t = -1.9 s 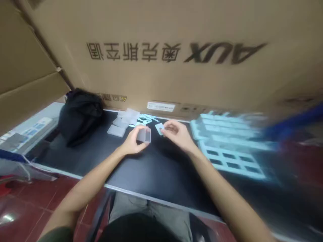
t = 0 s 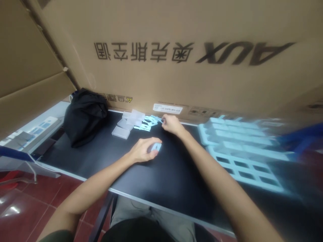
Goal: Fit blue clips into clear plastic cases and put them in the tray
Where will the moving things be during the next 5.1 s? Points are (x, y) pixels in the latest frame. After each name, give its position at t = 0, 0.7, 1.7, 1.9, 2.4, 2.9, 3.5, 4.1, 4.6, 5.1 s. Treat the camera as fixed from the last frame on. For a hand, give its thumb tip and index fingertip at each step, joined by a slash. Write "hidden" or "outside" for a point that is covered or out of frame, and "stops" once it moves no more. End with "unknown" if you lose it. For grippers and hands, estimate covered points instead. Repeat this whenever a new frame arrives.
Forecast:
clear plastic case: (152, 148) (153, 153) (270, 164) (270, 164) (269, 166) (268, 169) hidden hidden hidden hidden
clear plastic case: (121, 133) (121, 133) (121, 133) (121, 133) (121, 133) (121, 133) (124, 128) (123, 138) (130, 143) (160, 142)
blue slotted cap: (156, 147) (155, 151) (289, 164) (289, 163) (284, 165) (282, 167) (283, 166) stops
blue slotted cap: hidden hidden hidden hidden hidden hidden hidden hidden (165, 123) (178, 140)
blue stick clip: (159, 120) (167, 145) hidden hidden hidden hidden hidden hidden hidden hidden
left hand: (158, 151)/(161, 143) (162, 163)/(164, 147) (168, 166)/(171, 157) (167, 166)/(171, 158) (167, 166)/(171, 161) (167, 167)/(171, 163) (130, 130)/(127, 121) (121, 144)/(120, 139) (128, 148)/(125, 138) (162, 152)/(164, 135)
right hand: (165, 125)/(161, 121) (161, 152)/(159, 152) (289, 168)/(283, 162) (286, 167)/(281, 162) (282, 172)/(279, 164) (262, 173)/(274, 163) (248, 165)/(268, 156) (157, 126)/(153, 121) (165, 125)/(163, 124) (179, 141)/(180, 140)

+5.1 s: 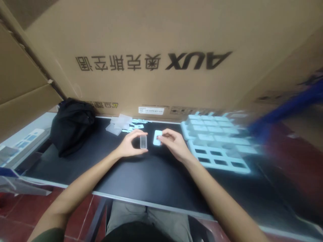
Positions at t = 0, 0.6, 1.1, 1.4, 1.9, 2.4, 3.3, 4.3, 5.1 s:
clear plastic case: (143, 142) (143, 144) (140, 149) (139, 150) (141, 157) (145, 160) (151, 150) (220, 150) (218, 152)
blue slotted cap: (157, 138) (149, 143) (144, 148) (143, 149) (145, 157) (150, 160) (153, 146) (231, 147) (227, 148)
blue stick clip: hidden hidden hidden hidden (126, 136) (131, 143) (155, 143) hidden hidden
left hand: (146, 151)/(147, 136) (147, 153)/(149, 136) (147, 155)/(150, 143) (145, 154)/(148, 144) (146, 169)/(154, 152) (148, 173)/(156, 153) (150, 156)/(150, 142) (149, 151)/(152, 148) (147, 149)/(150, 148)
right hand: (157, 138)/(160, 138) (151, 143)/(150, 142) (147, 142)/(148, 141) (144, 133)/(142, 133) (134, 137)/(134, 136) (138, 142)/(132, 141) (154, 150)/(150, 144) (233, 151)/(229, 147) (231, 152)/(224, 146)

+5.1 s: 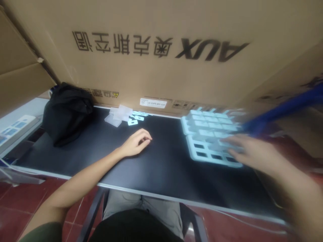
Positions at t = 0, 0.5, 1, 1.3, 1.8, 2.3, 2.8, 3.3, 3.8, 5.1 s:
clear plastic case: (117, 116) (117, 116) (118, 117) (121, 114) (140, 129) (139, 133) (139, 132) (139, 132) (139, 132) (163, 138)
blue slotted cap: hidden hidden (140, 119) (144, 120) (153, 121) (144, 131) (143, 132) (144, 132) (144, 132) (171, 134)
blue stick clip: hidden hidden hidden hidden hidden hidden hidden (144, 114) (148, 113) (176, 133)
left hand: (148, 142)/(151, 140) (122, 121)/(116, 110) (121, 122)/(119, 114) (128, 122)/(123, 110) (141, 137)/(139, 125) (143, 142)/(143, 133) (144, 141)/(144, 134) (143, 142)/(144, 137) (143, 143)/(145, 137) (148, 144)/(144, 133)
right hand: (229, 147)/(222, 141) (179, 128)/(178, 125) (144, 122)/(144, 122) (147, 123)/(147, 121) (152, 122)/(154, 126) (142, 133)/(149, 140) (142, 133)/(148, 135) (147, 116)/(146, 115) (153, 117)/(150, 114) (173, 139)/(171, 133)

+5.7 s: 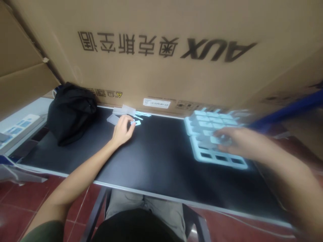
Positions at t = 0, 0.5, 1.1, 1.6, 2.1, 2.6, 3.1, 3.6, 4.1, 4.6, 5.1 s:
clear plastic case: (113, 120) (113, 120) (116, 120) (117, 124) (129, 128) (143, 134) (141, 137) (142, 137) (141, 137) (145, 137) (162, 142)
blue slotted cap: (216, 140) (214, 141) (209, 135) (215, 142) stops
blue slotted cap: (137, 123) (137, 123) (137, 123) (135, 123) (149, 134) (150, 132) (143, 134) (144, 134) (144, 135) (147, 134) (163, 138)
blue stick clip: hidden hidden hidden hidden (139, 117) (139, 117) (139, 117) (139, 117) (136, 118) (159, 123) (166, 135)
left hand: (134, 124)/(133, 122) (133, 123)/(133, 123) (122, 120)/(119, 117) (121, 128)/(116, 122) (132, 130)/(132, 125) (144, 141)/(142, 129) (144, 141)/(141, 134) (144, 142)/(141, 134) (144, 143)/(141, 132) (147, 142)/(143, 131) (163, 147)/(159, 133)
right hand: (219, 144)/(214, 138) (219, 144)/(213, 140) (203, 133)/(201, 130) (142, 129)/(138, 127) (152, 138)/(152, 133) (156, 134)/(154, 133) (147, 136)/(145, 136) (145, 121)/(143, 121) (142, 121)/(139, 118) (156, 128)/(155, 127) (165, 143)/(161, 138)

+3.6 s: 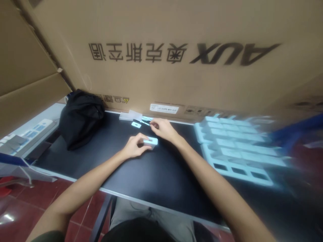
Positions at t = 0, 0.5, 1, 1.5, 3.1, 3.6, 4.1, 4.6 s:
clear plastic case: (148, 145) (148, 144) (152, 144) (170, 152) (269, 175) hidden hidden hidden
blue slotted cap: (151, 141) (150, 141) (154, 141) (172, 148) (285, 173) stops
blue stick clip: (146, 123) (143, 123) (167, 131) (175, 144) hidden hidden hidden hidden
left hand: (150, 149)/(147, 141) (151, 150)/(148, 139) (154, 149)/(150, 138) (171, 156)/(167, 142) (126, 112)/(123, 114) (125, 113)/(123, 112) (132, 119)/(131, 112) (134, 119)/(133, 115)
right hand: (152, 127)/(150, 127) (149, 126)/(146, 123) (163, 136)/(163, 135) (174, 153)/(170, 148) (285, 174)/(276, 166) (169, 132)/(166, 129) (155, 123)/(153, 123) (147, 123)/(148, 122)

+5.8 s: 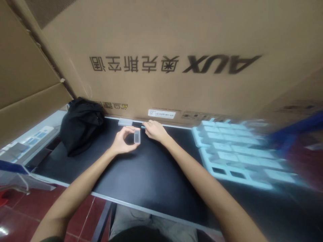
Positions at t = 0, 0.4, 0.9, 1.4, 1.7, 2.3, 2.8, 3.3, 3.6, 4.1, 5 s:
clear plastic case: (136, 137) (141, 141) (142, 145) (141, 143) (141, 142) (145, 146) (154, 148) (208, 159) (244, 172) (244, 172) hidden
blue slotted cap: (144, 127) (148, 140) (145, 144) (145, 142) (145, 141) (150, 145) (160, 144) (223, 157) (257, 169) (257, 169) (254, 172)
blue stick clip: hidden hidden (157, 133) (155, 131) (155, 130) (159, 133) (167, 145) (232, 155) hidden hidden hidden
left hand: (140, 146)/(134, 134) (144, 150)/(140, 138) (145, 154)/(146, 146) (145, 152)/(147, 146) (144, 151)/(148, 148) (151, 156)/(146, 142) (164, 155)/(155, 143) (160, 138)/(157, 128) (130, 126)/(128, 121) (125, 126)/(122, 120) (130, 133)/(123, 121)
right hand: (148, 129)/(144, 127) (149, 140)/(152, 134) (145, 145)/(151, 148) (158, 134)/(158, 132) (159, 135)/(157, 131) (156, 136)/(158, 133) (163, 147)/(164, 144) (227, 162)/(218, 154) (265, 172)/(251, 164) (263, 173)/(254, 167) (151, 137)/(148, 133)

